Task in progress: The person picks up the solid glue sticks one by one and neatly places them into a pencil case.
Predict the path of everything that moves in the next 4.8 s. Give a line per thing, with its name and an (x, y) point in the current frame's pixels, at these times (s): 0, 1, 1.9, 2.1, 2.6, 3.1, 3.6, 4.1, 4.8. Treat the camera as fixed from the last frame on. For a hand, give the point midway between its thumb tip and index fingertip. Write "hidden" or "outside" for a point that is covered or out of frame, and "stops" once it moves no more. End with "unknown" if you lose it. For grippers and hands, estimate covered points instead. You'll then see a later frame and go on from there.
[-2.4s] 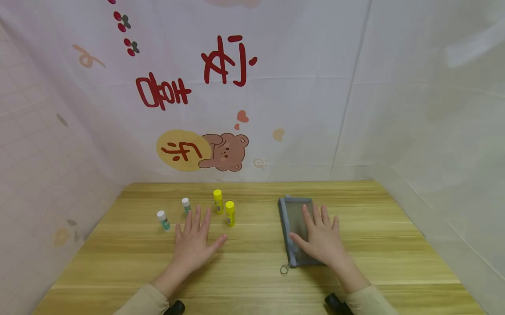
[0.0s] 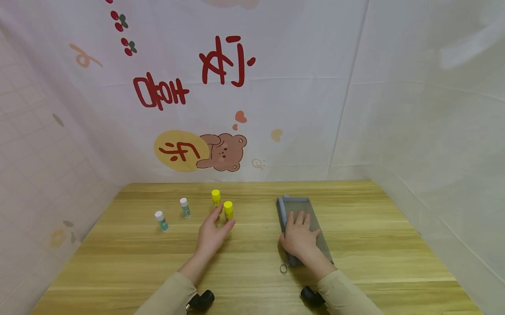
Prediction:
yellow glue stick: (229, 213) (229, 213) (229, 213) (231, 214) (243, 216) (254, 217) (262, 217) (271, 219) (278, 223)
left hand: (228, 213) (228, 211) (229, 211) (230, 211) (242, 210) (254, 209) (262, 212) (272, 213) (281, 217)

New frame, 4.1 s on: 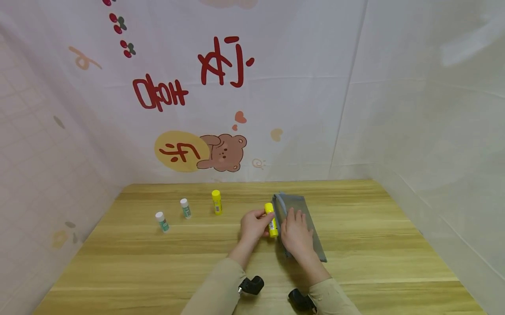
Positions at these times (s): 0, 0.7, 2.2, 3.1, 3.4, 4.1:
left hand: (272, 214) (281, 217) (263, 214) (239, 203) (232, 202) (219, 202)

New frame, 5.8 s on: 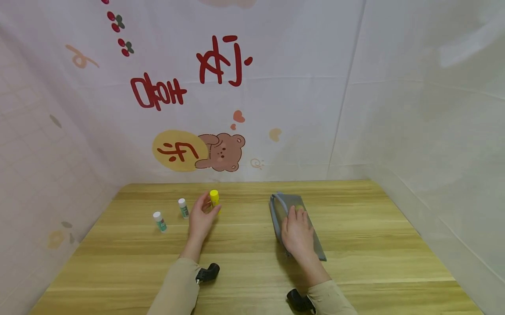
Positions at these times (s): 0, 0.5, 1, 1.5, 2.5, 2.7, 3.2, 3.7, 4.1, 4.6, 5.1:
yellow glue stick: (215, 201) (215, 202) (216, 203) (219, 204) (238, 206) (243, 208) (255, 210) (265, 216) (271, 218) (274, 216) (276, 218)
left hand: (214, 200) (215, 199) (214, 200) (216, 200) (238, 202) (243, 203) (254, 204) (264, 209) (271, 211) (274, 210) (278, 213)

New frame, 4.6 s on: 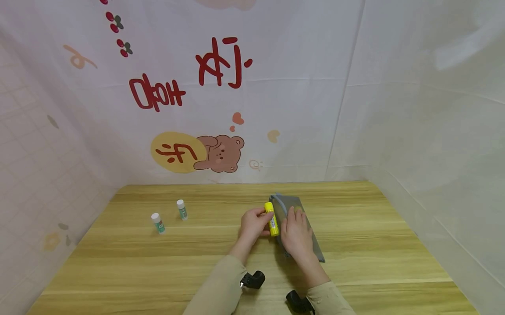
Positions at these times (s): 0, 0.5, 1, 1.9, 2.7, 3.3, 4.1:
left hand: (273, 213) (277, 215) (276, 213) (268, 213) (253, 209) (231, 211) (201, 215)

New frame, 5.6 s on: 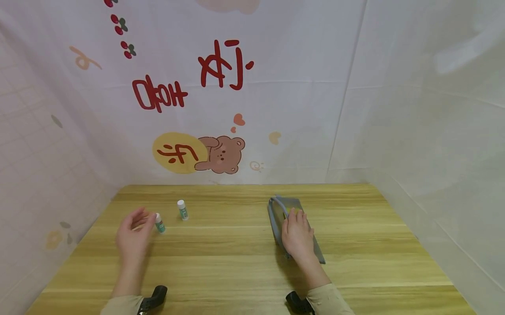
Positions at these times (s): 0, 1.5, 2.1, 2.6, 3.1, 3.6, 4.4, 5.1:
white and green glue stick: (159, 223) (159, 224) (158, 224) (161, 225) (170, 226) (191, 224) (224, 220) (249, 217)
left hand: (146, 212) (155, 217) (156, 220) (159, 221) (167, 221) (189, 218) (224, 215) (250, 210)

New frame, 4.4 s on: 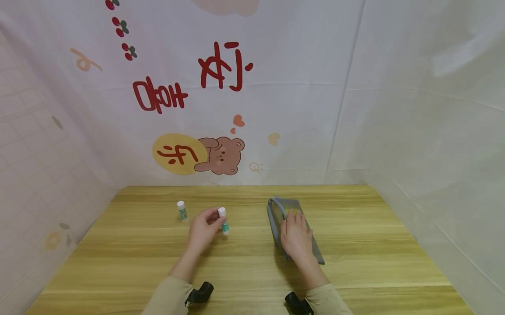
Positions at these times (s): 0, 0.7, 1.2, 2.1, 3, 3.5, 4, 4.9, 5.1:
white and green glue stick: (224, 220) (249, 217) (260, 220) (269, 220) (280, 221) stops
left hand: (224, 215) (250, 211) (261, 212) (271, 213) (276, 218) (274, 217) (267, 216) (253, 217) (247, 217)

